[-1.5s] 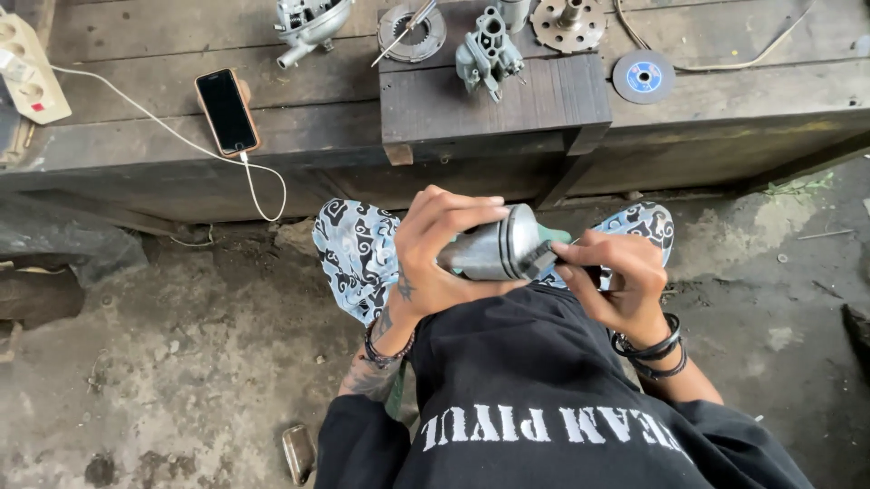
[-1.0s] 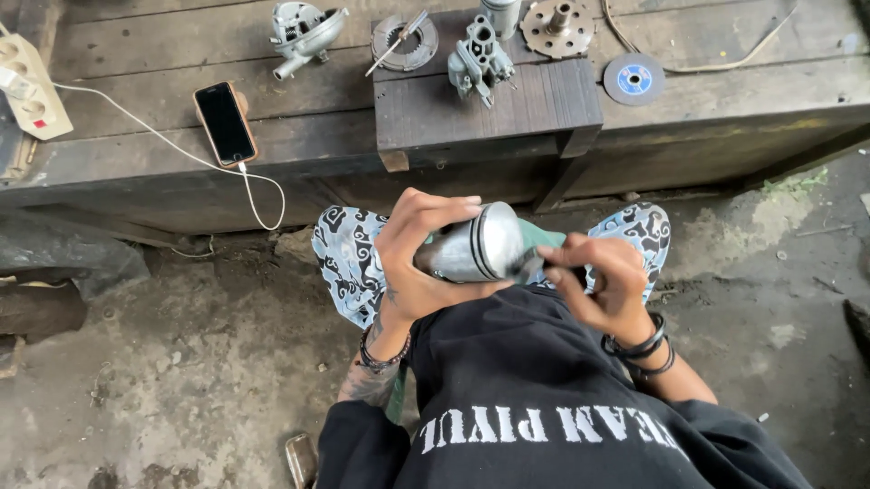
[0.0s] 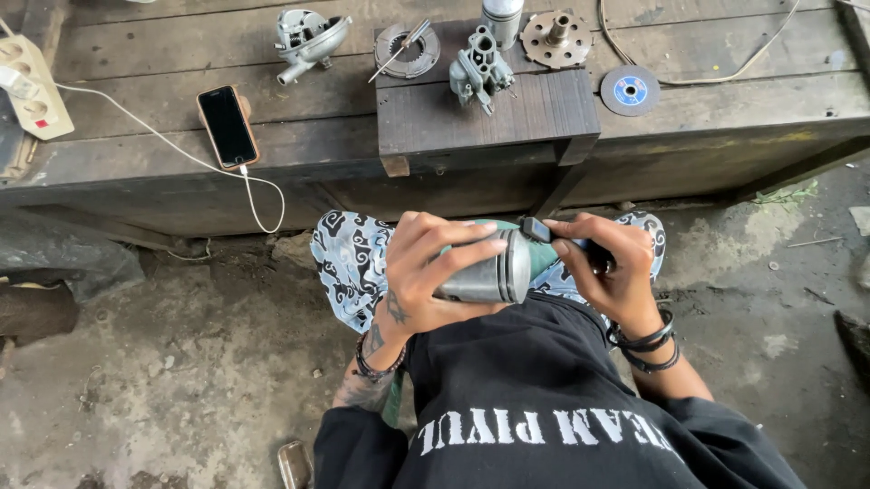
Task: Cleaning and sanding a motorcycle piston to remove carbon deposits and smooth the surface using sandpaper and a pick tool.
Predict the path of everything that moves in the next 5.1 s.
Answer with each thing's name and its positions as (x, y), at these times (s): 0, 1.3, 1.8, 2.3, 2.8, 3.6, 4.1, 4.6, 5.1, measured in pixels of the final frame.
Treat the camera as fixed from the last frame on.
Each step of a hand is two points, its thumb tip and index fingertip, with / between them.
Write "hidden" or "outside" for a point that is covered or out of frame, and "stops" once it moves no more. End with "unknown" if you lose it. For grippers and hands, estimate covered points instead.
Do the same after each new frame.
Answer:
silver motorcycle piston: (484, 268) (482, 249) (463, 252) (460, 251) (462, 253) (422, 244) (435, 248) (445, 248) (430, 243)
small blue-handled brush: (578, 244) (563, 254) (551, 255) (545, 260) (542, 260) (508, 309) (515, 299) (523, 306) (516, 314)
left hand: (515, 295)/(504, 248) (453, 232)/(491, 190) (444, 247)/(474, 192) (439, 243)/(467, 191) (444, 251)/(467, 195) (397, 244)/(430, 186) (414, 256)/(441, 192) (428, 258)/(454, 193) (399, 246)/(444, 189)
right hand: (552, 236)/(544, 229) (555, 250)/(545, 223) (536, 254)/(520, 241) (531, 256)/(514, 247) (532, 253)/(509, 247) (503, 290)/(485, 290) (508, 281)/(491, 283) (518, 284)/(501, 287) (512, 297)/(495, 298)

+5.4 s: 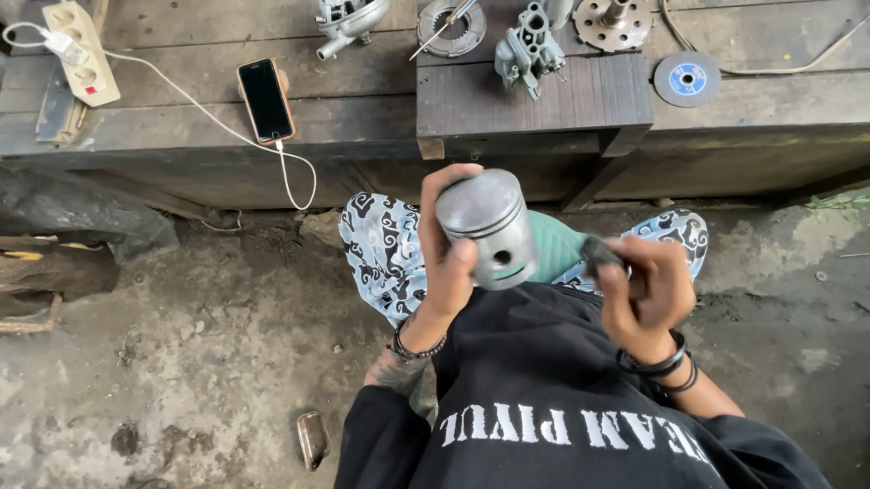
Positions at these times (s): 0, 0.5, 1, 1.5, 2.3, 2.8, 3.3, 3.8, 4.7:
silver motorcycle piston: (487, 230) (493, 228) (515, 254) (517, 257) (516, 274) (525, 288) (471, 220) (538, 177) (538, 208)
small blue-handled brush: (625, 269) (621, 228) (642, 244) (659, 218) (664, 238) (663, 237) (601, 240) (636, 248) (595, 278)
left hand: (468, 249)/(471, 163) (535, 279)/(476, 178) (542, 305)/(518, 201) (537, 305)/(517, 208) (529, 322)/(530, 231) (529, 317)/(542, 239) (426, 184)/(497, 180) (489, 225)/(509, 174) (548, 280)/(494, 177)
right hand: (604, 268)/(611, 239) (576, 250)/(568, 257) (582, 284)/(583, 297) (613, 269)/(597, 281) (602, 286)/(607, 312) (612, 276)/(606, 291) (589, 220)/(580, 206) (619, 277)/(652, 204) (596, 262)/(580, 262)

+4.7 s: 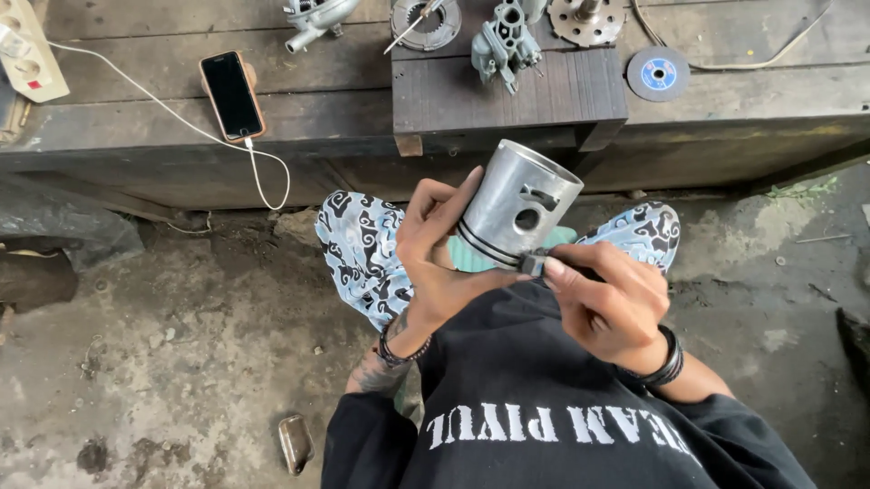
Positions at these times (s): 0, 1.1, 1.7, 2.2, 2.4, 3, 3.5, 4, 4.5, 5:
silver motorcycle piston: (519, 204) (516, 198) (520, 203) (549, 241) (544, 257) (498, 226) (493, 202) (515, 196) (498, 220) (453, 186)
small blue-handled brush: (578, 273) (562, 280) (583, 253) (632, 236) (664, 224) (620, 243) (537, 302) (605, 225) (590, 218) (509, 246)
left hand: (531, 277)/(474, 173) (525, 248)/(491, 196) (527, 255)/(489, 197) (526, 301)/(517, 243) (531, 308)/(504, 232) (505, 290)/(450, 222) (510, 255)/(452, 223) (517, 253)/(500, 219) (481, 262)/(459, 181) (424, 187)/(429, 122)
right hand: (578, 257)/(562, 258) (551, 268)/(531, 258) (565, 243)/(554, 235) (624, 220)/(616, 201) (649, 224)/(648, 198) (590, 244)/(597, 215) (531, 285)/(521, 286) (575, 226)/(571, 229) (578, 224)/(579, 204) (517, 256)/(514, 234)

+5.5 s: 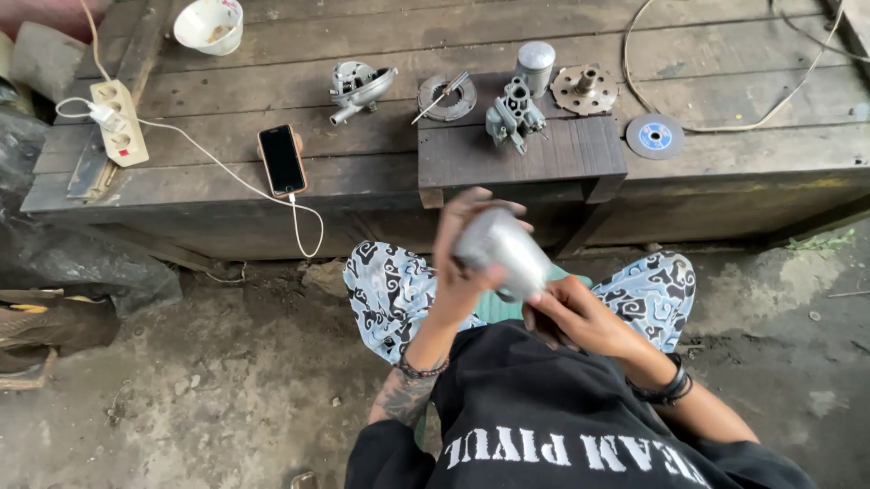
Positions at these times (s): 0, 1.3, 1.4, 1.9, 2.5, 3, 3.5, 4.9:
silver motorcycle piston: (503, 254) (453, 256) (449, 249) (460, 235) (474, 242) (423, 236) (441, 249) (502, 261)
small blue-handled brush: (551, 310) (513, 326) (509, 322) (512, 283) (520, 292) (536, 274) (527, 307) (565, 277)
left hand: (497, 271)/(474, 187) (425, 275)/(429, 201) (414, 269)/(427, 197) (466, 239)/(431, 197) (473, 246)/(444, 202) (408, 244)/(392, 198) (428, 261)/(411, 198) (522, 277)/(488, 236)
right hand: (527, 294)/(533, 333) (517, 313)/(512, 348) (511, 313)/(506, 347) (515, 283)/(509, 296) (520, 289)/(521, 307) (544, 287)/(543, 296) (515, 306)/(514, 313) (572, 272)/(570, 280)

